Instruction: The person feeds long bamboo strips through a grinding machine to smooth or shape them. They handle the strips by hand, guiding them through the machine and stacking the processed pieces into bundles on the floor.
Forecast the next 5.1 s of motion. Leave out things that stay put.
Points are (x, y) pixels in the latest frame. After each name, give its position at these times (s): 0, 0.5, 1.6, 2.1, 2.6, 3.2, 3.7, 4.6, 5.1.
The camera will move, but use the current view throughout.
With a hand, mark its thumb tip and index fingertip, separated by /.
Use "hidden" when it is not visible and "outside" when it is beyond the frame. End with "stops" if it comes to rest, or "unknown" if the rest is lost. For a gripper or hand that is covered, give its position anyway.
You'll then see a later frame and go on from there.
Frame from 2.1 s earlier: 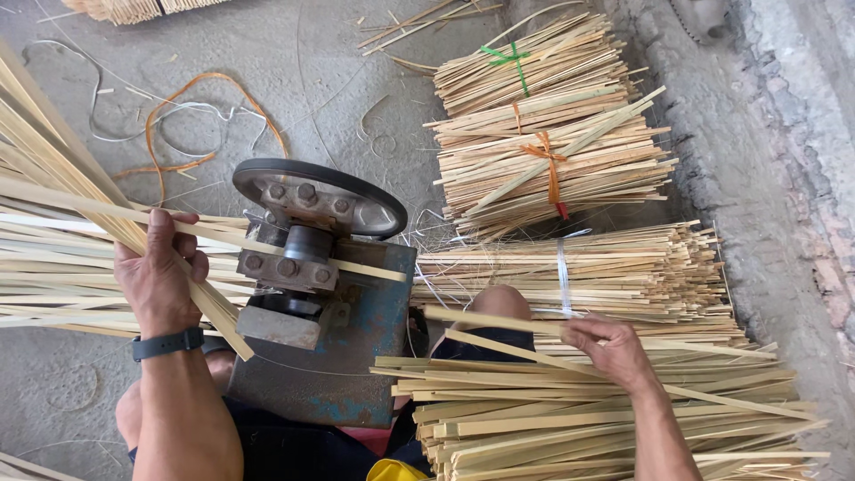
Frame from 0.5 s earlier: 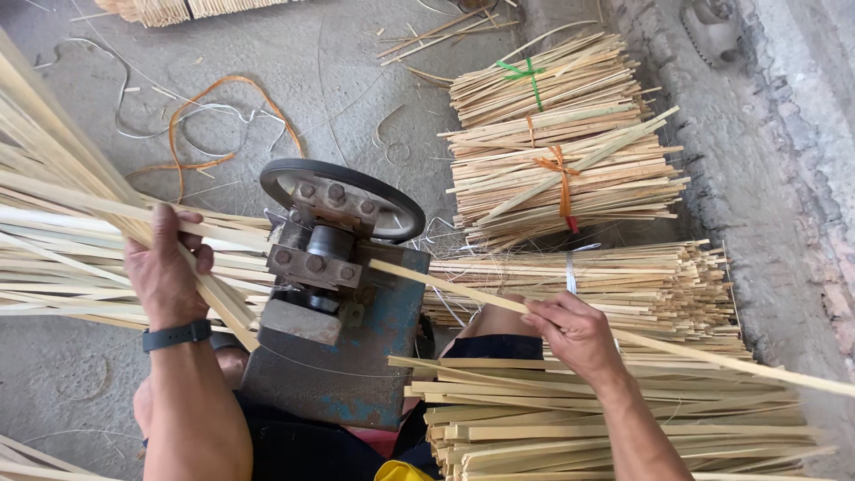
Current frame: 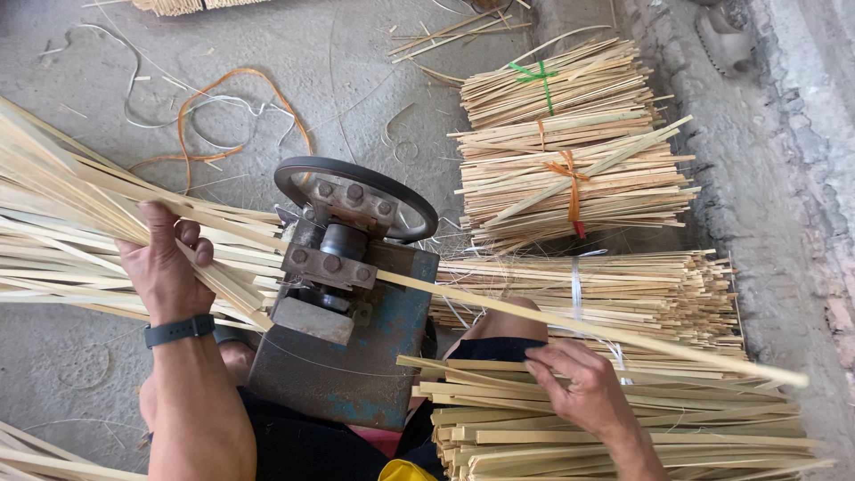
bunch of long bamboo strips: (94, 207) (123, 143) (118, 160) (115, 156) (97, 188) (125, 140) (96, 178) (119, 154) (80, 203)
thin bamboo strip: (574, 325) (635, 363) hidden hidden hidden hidden hidden hidden hidden
thin bamboo strip: hidden (252, 220) (595, 385) hidden hidden hidden hidden hidden hidden
thin bamboo strip: hidden hidden (378, 263) (595, 347) hidden hidden hidden hidden hidden
thin bamboo strip: hidden hidden hidden (121, 190) (597, 341) (598, 373) hidden hidden hidden
thin bamboo strip: hidden hidden hidden hidden hidden (276, 226) (623, 350) hidden hidden
thin bamboo strip: hidden hidden hidden hidden hidden hidden (109, 195) (614, 355) hidden
thin bamboo strip: hidden hidden hidden hidden hidden hidden hidden (198, 201) (623, 338)
left hand: (146, 203)/(148, 209) (210, 194)/(206, 199) (199, 191)/(191, 198) (193, 196)/(193, 203) (154, 202)/(159, 210) (227, 197)/(214, 196) (160, 198)/(162, 205) (210, 197)/(199, 202) (141, 206)/(140, 208)
right hand: (529, 361)/(526, 351) (580, 367)/(577, 359) (566, 385)/(561, 378) (573, 352)/(570, 337) (518, 341)/(505, 332) (577, 373)/(570, 370) (531, 326)/(528, 319) (586, 356)/(584, 339) (564, 333)/(566, 312)

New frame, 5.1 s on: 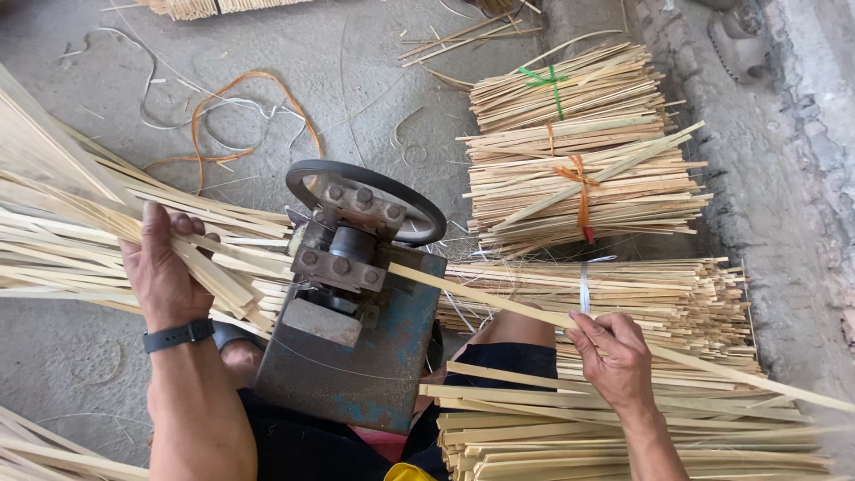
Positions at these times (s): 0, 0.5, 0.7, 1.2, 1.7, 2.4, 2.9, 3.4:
bunch of long bamboo strips: (94, 200) (112, 173) (117, 151) (137, 145) (109, 191) (146, 148) (121, 163) (97, 193)
thin bamboo strip: hidden (618, 346) (623, 377) hidden hidden hidden hidden hidden
thin bamboo strip: hidden hidden (396, 280) (626, 370) hidden hidden hidden hidden
thin bamboo strip: hidden hidden hidden (248, 217) (629, 348) (619, 388) hidden hidden
thin bamboo strip: hidden hidden hidden hidden hidden (386, 269) (627, 347) hidden
thin bamboo strip: hidden hidden hidden hidden hidden hidden (133, 188) (546, 310)
left hand: (152, 204)/(151, 206) (203, 205)/(183, 202) (223, 206)/(198, 201) (234, 201)/(220, 197) (159, 203)/(167, 211) (232, 197)/(208, 193) (201, 199)/(190, 200) (172, 206)/(156, 204)
right hand: (568, 337)/(571, 315) (529, 353)/(530, 328) (552, 414)/(547, 391) (592, 381)/(583, 369) (508, 316)/(488, 296) (585, 397)/(580, 389) (523, 327)/(518, 319) (500, 350)/(495, 340)

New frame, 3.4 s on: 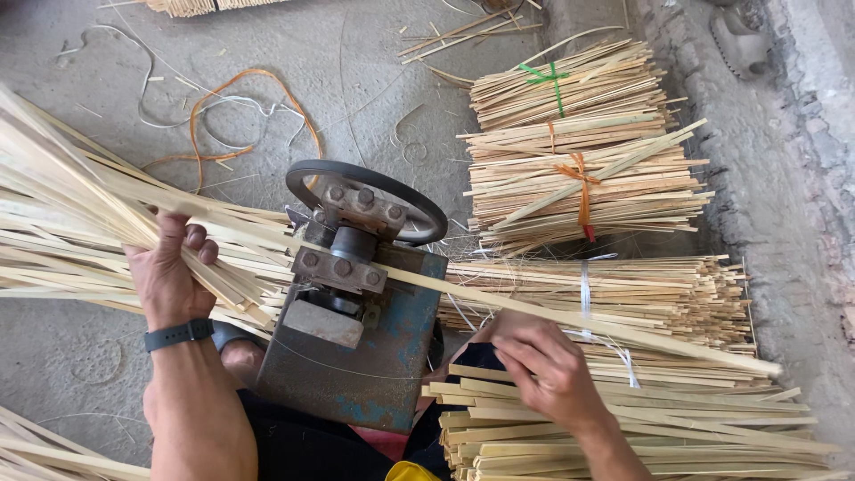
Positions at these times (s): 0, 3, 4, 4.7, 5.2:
thin bamboo strip: hidden hidden (646, 366) (577, 379) (559, 384)
thin bamboo strip: hidden hidden hidden (471, 287) (602, 384)
left hand: (169, 213)/(153, 211) outside (236, 237)/(221, 226) (233, 193)/(236, 196) (219, 205)/(216, 189)

